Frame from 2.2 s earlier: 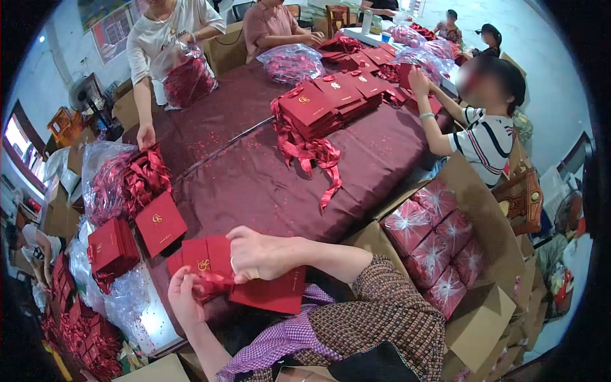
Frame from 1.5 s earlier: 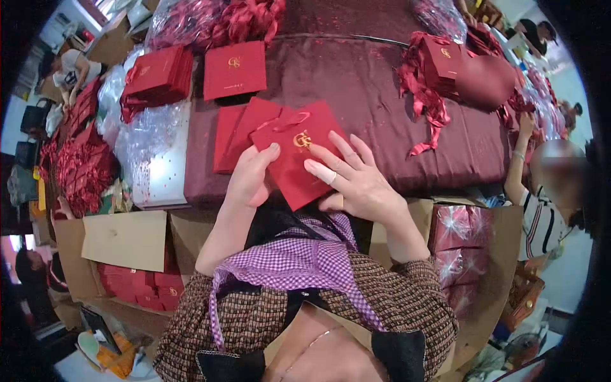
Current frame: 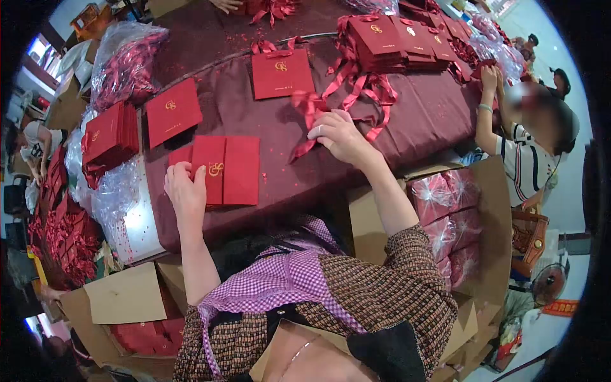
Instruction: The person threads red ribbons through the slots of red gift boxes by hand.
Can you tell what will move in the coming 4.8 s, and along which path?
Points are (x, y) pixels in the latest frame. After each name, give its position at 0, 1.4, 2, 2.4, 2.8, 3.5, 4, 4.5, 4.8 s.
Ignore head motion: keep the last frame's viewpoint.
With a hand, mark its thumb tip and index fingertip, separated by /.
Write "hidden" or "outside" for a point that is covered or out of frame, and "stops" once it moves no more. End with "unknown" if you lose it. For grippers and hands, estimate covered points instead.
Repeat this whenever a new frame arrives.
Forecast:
red gift bag with gold logo: (225, 170) (232, 173) (234, 170) (231, 179) (230, 182) (228, 182) (235, 189) (241, 200) (247, 207)
red satin ribbon: hidden (318, 104) (215, 160) (206, 170) (206, 172) (205, 173) (210, 179) (198, 186) (203, 193)
bunch of loose red ribbons: (315, 115) (307, 132) stops
left hand: (201, 169)/(189, 166) (192, 178)/(189, 171) (197, 179)/(191, 168) (202, 186)/(196, 167) (203, 188)/(197, 170) (207, 188)/(201, 172) (202, 186)/(200, 176) (196, 188)/(200, 183) (203, 194)/(209, 187)
right hand: (323, 137)/(317, 133) (305, 82)/(305, 80) (223, 161)/(221, 154) (216, 172)/(215, 167) (213, 174)/(215, 169) (214, 172)/(214, 168) (217, 180)/(218, 172) (216, 197)/(190, 179) (221, 206)/(207, 188)

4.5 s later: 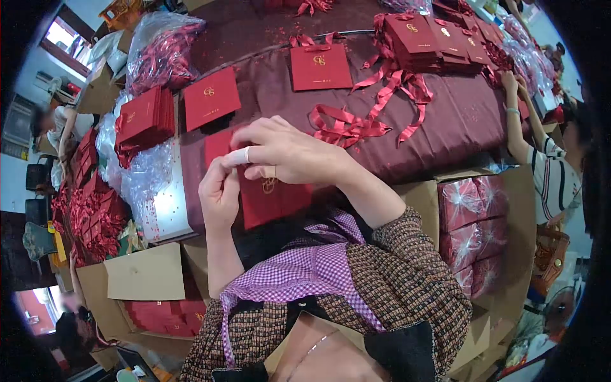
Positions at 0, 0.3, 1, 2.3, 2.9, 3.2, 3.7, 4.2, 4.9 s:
red gift bag with gold logo: (274, 188) (279, 196) (263, 194) (259, 160) (259, 156) (260, 156) (259, 153) (258, 152) (234, 139)
red satin ribbon: (235, 167) (239, 174) (226, 158) (251, 144) (246, 146) (249, 143) (244, 143) (243, 142) (222, 145)
left hand: (232, 170)/(236, 165) (238, 176)/(245, 170) (188, 160)/(193, 159) (227, 170)/(228, 165) (231, 173)/(233, 164) (232, 173)/(233, 164) (235, 174)/(234, 164) (238, 179)/(235, 165) (232, 173)/(227, 168)
right hand: (253, 178)/(228, 159) (256, 187)/(244, 169) (264, 152)/(267, 146) (290, 159)/(287, 148) (266, 193)/(252, 178) (275, 189)/(265, 180) (258, 178)/(257, 172) (253, 174)/(254, 169) (245, 173)/(246, 165)

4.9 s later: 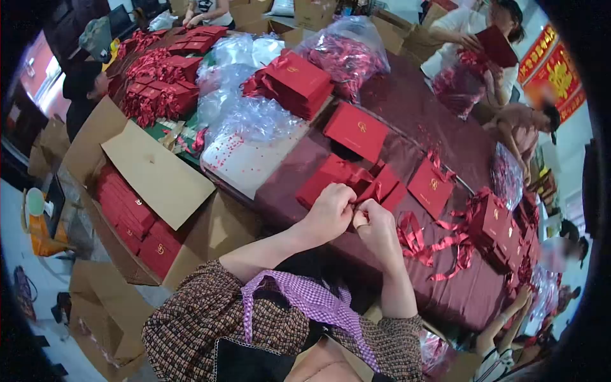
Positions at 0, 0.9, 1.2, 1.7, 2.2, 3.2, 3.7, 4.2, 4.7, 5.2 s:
red gift bag with gold logo: (374, 188) (369, 188) (375, 190) (395, 194) (391, 216) (372, 251) (367, 237) (356, 214) (364, 220) (369, 213)
red satin ribbon: (361, 181) (361, 174) (367, 176) (372, 182) (376, 193) (345, 203) (355, 181) (348, 177) (353, 177) (377, 189)
left hand: (348, 204)/(351, 199) (338, 192)/(344, 187) (340, 197)/(343, 190) (347, 204)/(352, 199) (343, 217)/(349, 214) (320, 176)/(327, 180) (305, 168)/(313, 167) (222, 66)/(222, 70) (259, 88)/(264, 82) (229, 64)/(225, 48)
right hand: (357, 215)/(360, 210) (351, 207)/(356, 203) (352, 206)/(356, 208) (362, 214)/(365, 213) (369, 233)/(377, 213) (377, 231)/(380, 232) (386, 206)/(387, 207) (383, 191)/(384, 182) (399, 207)/(401, 199) (414, 220)/(418, 214)

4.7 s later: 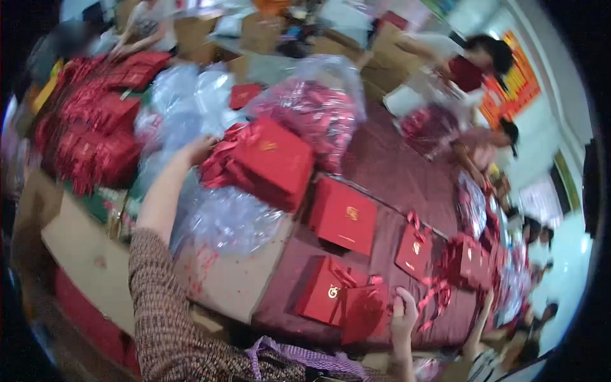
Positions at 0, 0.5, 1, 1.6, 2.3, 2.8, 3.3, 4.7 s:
red gift bag with gold logo: (366, 313) (375, 315) (388, 321) stops
black and red flip-top thermos: hidden (182, 135) (334, 293) (449, 347) (424, 336) (383, 341) (325, 372) hidden
left hand: (215, 153)/(220, 142) (176, 126)/(170, 102) (305, 310)/(376, 199) outside/(453, 321) (396, 357)/(402, 316) (374, 366)/(385, 324) (342, 374)/(352, 352) unknown
right hand: (399, 297)/(400, 290) (412, 305)/(416, 299) (405, 334)/(437, 301) (430, 378)/(465, 325) (435, 362)/(467, 305) (467, 364)/(492, 296) unknown

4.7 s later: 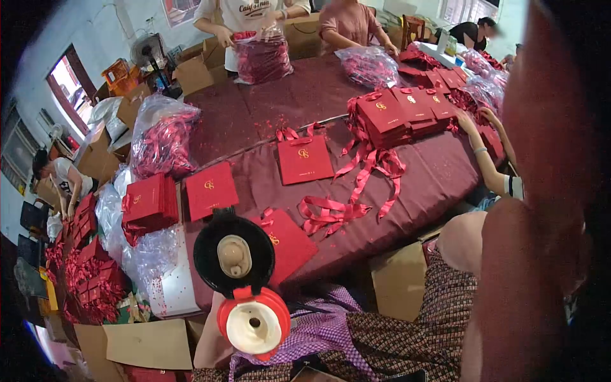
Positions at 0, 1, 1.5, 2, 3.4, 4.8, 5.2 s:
black and red flip-top thermos: hidden (311, 297) (287, 296) (276, 312) (221, 321) (246, 300) (238, 326)

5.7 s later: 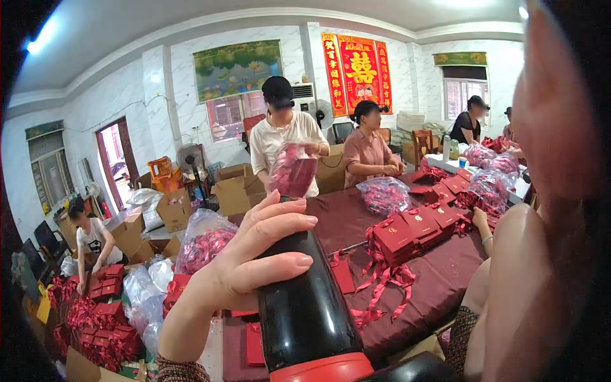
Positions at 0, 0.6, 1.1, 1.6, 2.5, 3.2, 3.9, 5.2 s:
black and red flip-top thermos: (305, 304) (309, 301) (311, 315) (320, 369) (287, 361) (310, 342) (283, 334) (223, 347)
left hand: (303, 295)/(312, 265) (305, 289)/(314, 260) (311, 301)/(321, 272) (315, 359)/(324, 317) (321, 373)/(314, 341) (328, 372)/(321, 343) (317, 360)/(306, 334) (220, 351)/(210, 329)

